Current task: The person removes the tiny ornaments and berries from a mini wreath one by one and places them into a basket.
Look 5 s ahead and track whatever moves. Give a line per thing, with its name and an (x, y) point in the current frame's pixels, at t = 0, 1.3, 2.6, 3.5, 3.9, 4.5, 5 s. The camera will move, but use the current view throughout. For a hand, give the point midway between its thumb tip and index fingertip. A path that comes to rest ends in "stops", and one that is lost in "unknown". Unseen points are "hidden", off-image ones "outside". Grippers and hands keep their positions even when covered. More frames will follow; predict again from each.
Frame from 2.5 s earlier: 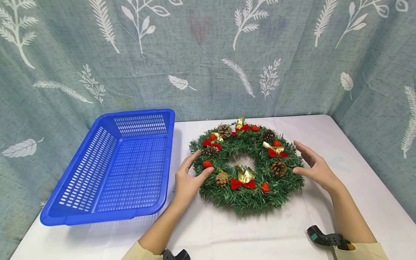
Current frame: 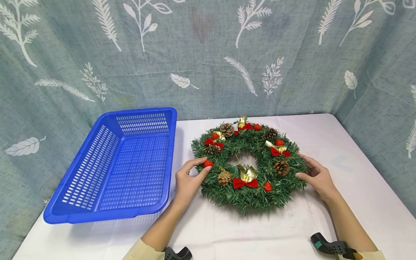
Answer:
small red berry ornament: (209, 164) (214, 167) (179, 160) (154, 165) (146, 170) (155, 185) (157, 189)
left hand: (201, 163) (209, 166) (174, 161) (148, 166) (141, 170) (150, 186) (152, 191)

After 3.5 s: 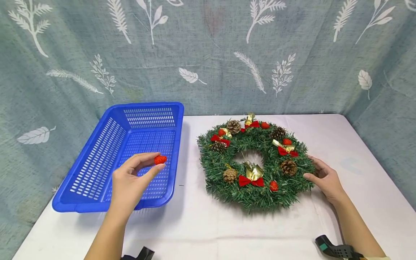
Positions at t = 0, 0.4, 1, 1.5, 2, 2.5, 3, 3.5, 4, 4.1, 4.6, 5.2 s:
small red berry ornament: (160, 160) (152, 164) (160, 180) (162, 184) (145, 191) (126, 198) stops
left hand: (154, 161) (147, 164) (155, 180) (157, 185) (158, 187) (155, 177) (157, 170) (169, 165) (186, 167) (191, 166) (212, 163) (222, 165)

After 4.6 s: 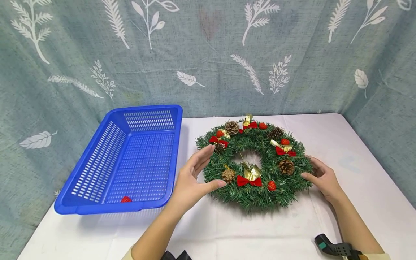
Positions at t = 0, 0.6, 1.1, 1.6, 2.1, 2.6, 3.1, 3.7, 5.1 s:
small golden-brown pine cone: (228, 176) (228, 176) (228, 176) (228, 176) (228, 176) (227, 173) (225, 172) (222, 173) (188, 173)
left hand: (210, 163) (220, 166) (224, 170) (224, 172) (225, 171) (224, 169) (224, 170) (222, 173) (187, 174)

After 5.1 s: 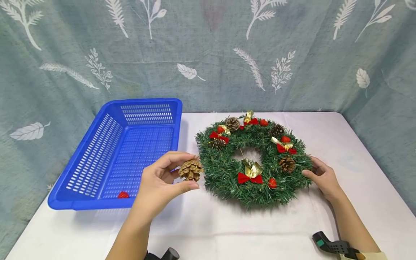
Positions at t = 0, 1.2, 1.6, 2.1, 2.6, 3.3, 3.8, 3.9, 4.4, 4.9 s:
small golden-brown pine cone: (190, 170) (159, 179) (157, 185) stops
left hand: (189, 171) (158, 178) (157, 185) (156, 184) (156, 179) (165, 172) (175, 165) (177, 163) (190, 162) (200, 164)

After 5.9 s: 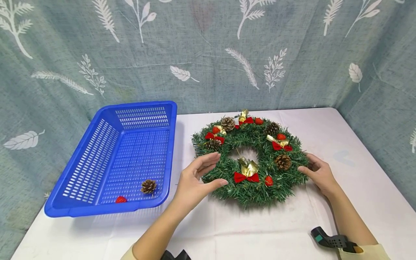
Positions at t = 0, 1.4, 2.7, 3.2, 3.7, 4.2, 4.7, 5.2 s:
left hand: (215, 168) (245, 176) (270, 178) (266, 179) (264, 179) (265, 176) (264, 176) (260, 176)

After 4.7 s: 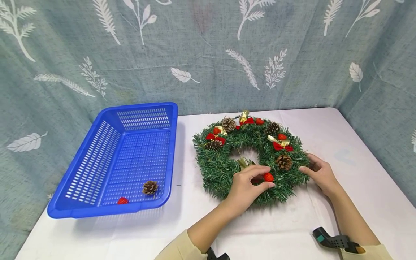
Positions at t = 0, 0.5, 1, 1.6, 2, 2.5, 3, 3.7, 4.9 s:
small red berry ornament: (268, 178) (265, 177) (258, 179) (248, 179) (238, 180) (225, 182) (208, 183) (179, 181) (150, 174)
left hand: (265, 176) (262, 176) (254, 179) (245, 179) (234, 182) (222, 182) (205, 184) (177, 182) (145, 174)

